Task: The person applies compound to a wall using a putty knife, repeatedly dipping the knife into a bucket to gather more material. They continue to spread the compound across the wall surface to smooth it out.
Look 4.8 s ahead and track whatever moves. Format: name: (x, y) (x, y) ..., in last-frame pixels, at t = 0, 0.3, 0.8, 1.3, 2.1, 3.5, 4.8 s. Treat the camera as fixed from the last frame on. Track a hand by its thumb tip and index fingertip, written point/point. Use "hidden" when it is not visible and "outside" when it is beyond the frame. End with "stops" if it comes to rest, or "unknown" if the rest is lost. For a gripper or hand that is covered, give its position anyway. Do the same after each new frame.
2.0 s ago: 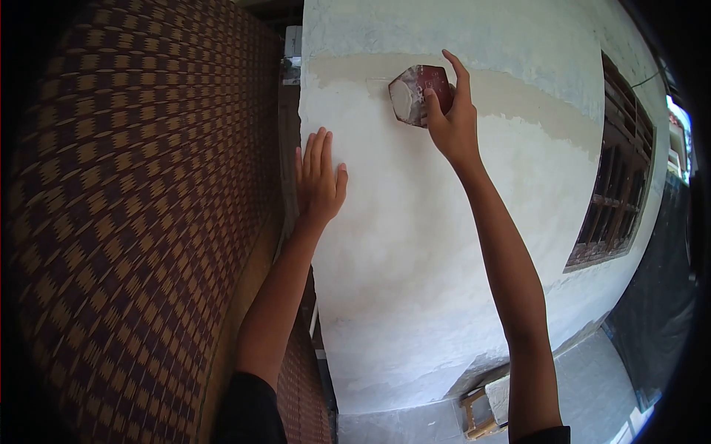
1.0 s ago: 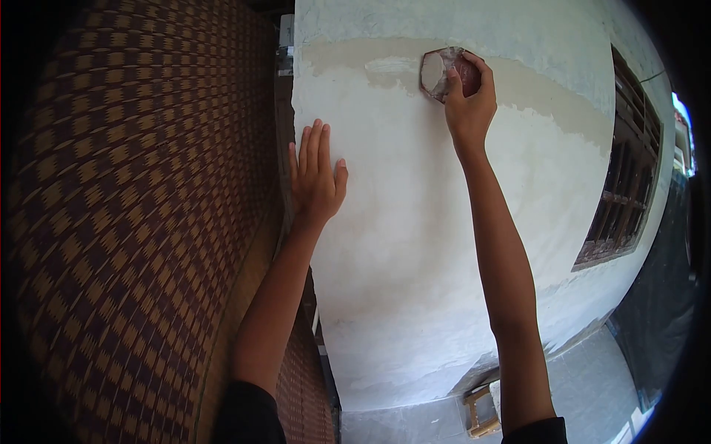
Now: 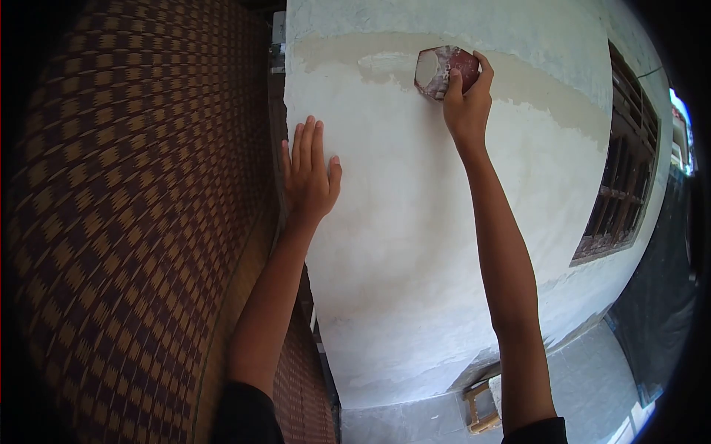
dark red putty knife: (447, 72) (398, 71) (403, 65) (403, 67) (420, 68) (414, 72) (429, 73)
right hand: (453, 69)/(472, 52) (416, 67)/(432, 43) (418, 64)/(434, 43) (415, 64)/(432, 42) (430, 65)/(450, 52) (424, 71)/(442, 52) (440, 75)/(457, 57)

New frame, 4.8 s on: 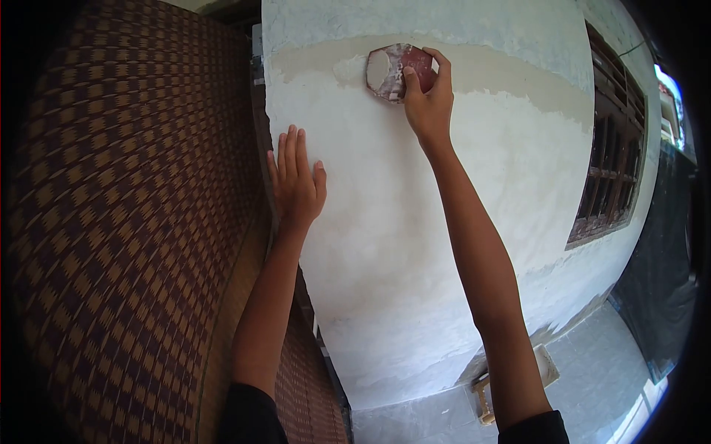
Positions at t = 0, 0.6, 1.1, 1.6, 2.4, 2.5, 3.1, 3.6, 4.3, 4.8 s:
dark red putty knife: (400, 72) (417, 84) (417, 82) (397, 86) (379, 81) (405, 79) (450, 77) (451, 79) (459, 81) (407, 65)
right hand: (411, 73)/(426, 54) (425, 82)/(441, 66) (424, 83)/(440, 65) (414, 84)/(428, 63) (393, 79)/(408, 57) (413, 80)/(429, 61) (453, 78)/(470, 64) (457, 77)/(472, 62) (462, 81)/(483, 69) (421, 64)/(437, 46)

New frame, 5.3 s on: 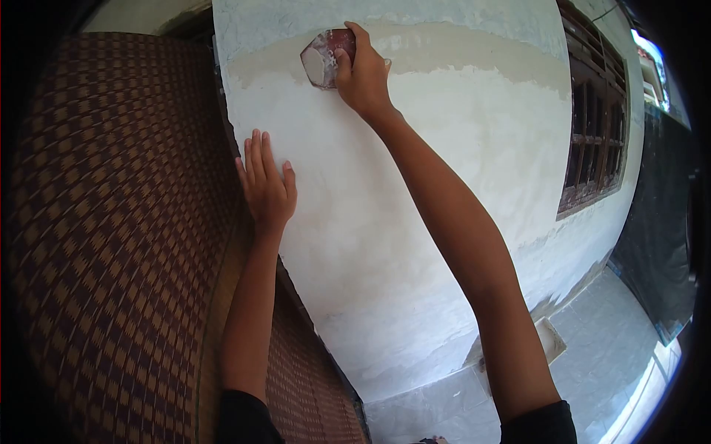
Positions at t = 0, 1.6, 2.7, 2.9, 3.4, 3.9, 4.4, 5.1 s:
dark red putty knife: (329, 58) (437, 77) (567, 329) (569, 347) (551, 357) (540, 357) (537, 363) (536, 366)
right hand: (346, 50)/(357, 25) (452, 76)/(469, 67) (573, 329)/(574, 325) (576, 345)/(576, 344) (555, 356)/(558, 353) (542, 355)/(537, 354) (538, 359)/(532, 360) (536, 362)/(529, 364)

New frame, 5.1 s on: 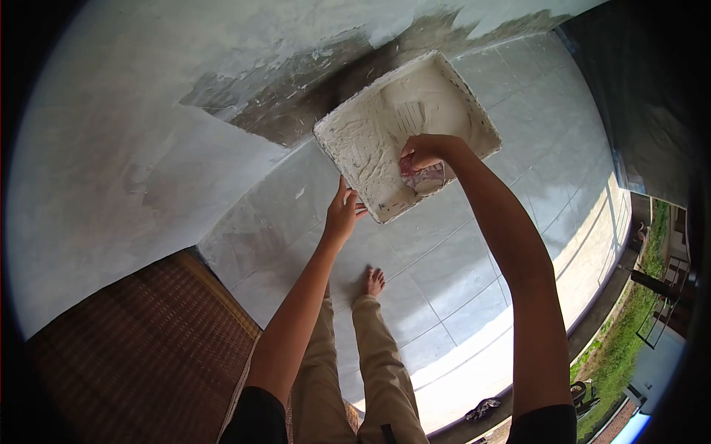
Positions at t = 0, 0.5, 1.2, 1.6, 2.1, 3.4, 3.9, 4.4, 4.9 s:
dark red putty knife: (423, 174) (430, 171) (475, 96) hidden hidden hidden hidden hidden hidden
left hand: (356, 191)/(342, 176) (350, 191)/(339, 178) (233, 143)/(233, 115) unknown
right hand: (420, 166)/(404, 163) (427, 165)/(414, 155) (503, 92)/(469, 76) unknown

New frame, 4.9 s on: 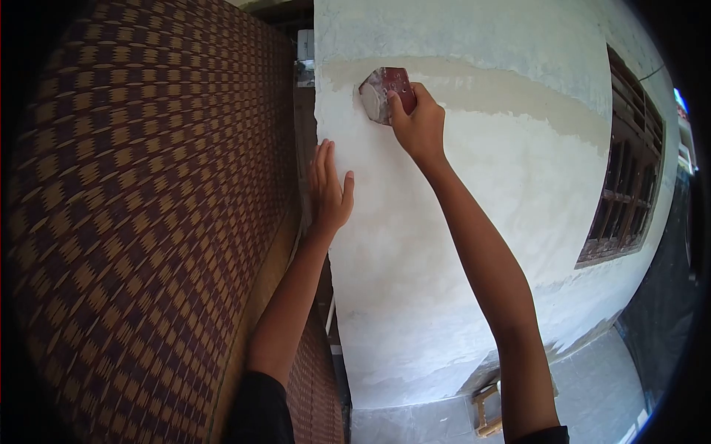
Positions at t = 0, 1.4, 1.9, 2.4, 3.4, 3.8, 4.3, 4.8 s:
dark red putty knife: (387, 95) (416, 92) (414, 84) (403, 82) (410, 89) (447, 93) (459, 90) (472, 97)
right hand: (393, 94)/(401, 91) (421, 92)/(432, 98) (418, 84)/(430, 87) (409, 82)/(422, 80) (415, 89)/(428, 90) (450, 92)/(462, 95) (464, 92)/(475, 93) (478, 98)/(487, 99)

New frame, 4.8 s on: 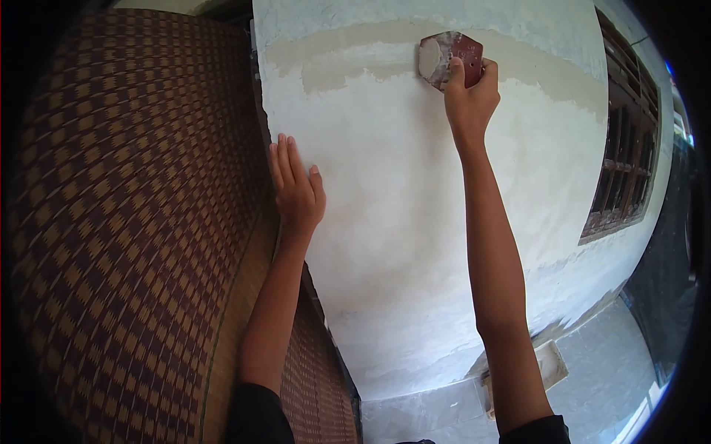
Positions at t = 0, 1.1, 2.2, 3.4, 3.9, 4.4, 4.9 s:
dark red putty knife: (449, 61) (425, 53) (418, 30) (399, 49) (380, 53) (377, 52) (322, 58)
right hand: (456, 61)/(467, 62) (428, 51)/(442, 52) (416, 29)/(436, 28) (406, 48)/(419, 43) (388, 50)/(401, 44) (381, 51)/(396, 45) (329, 59)/(342, 50)

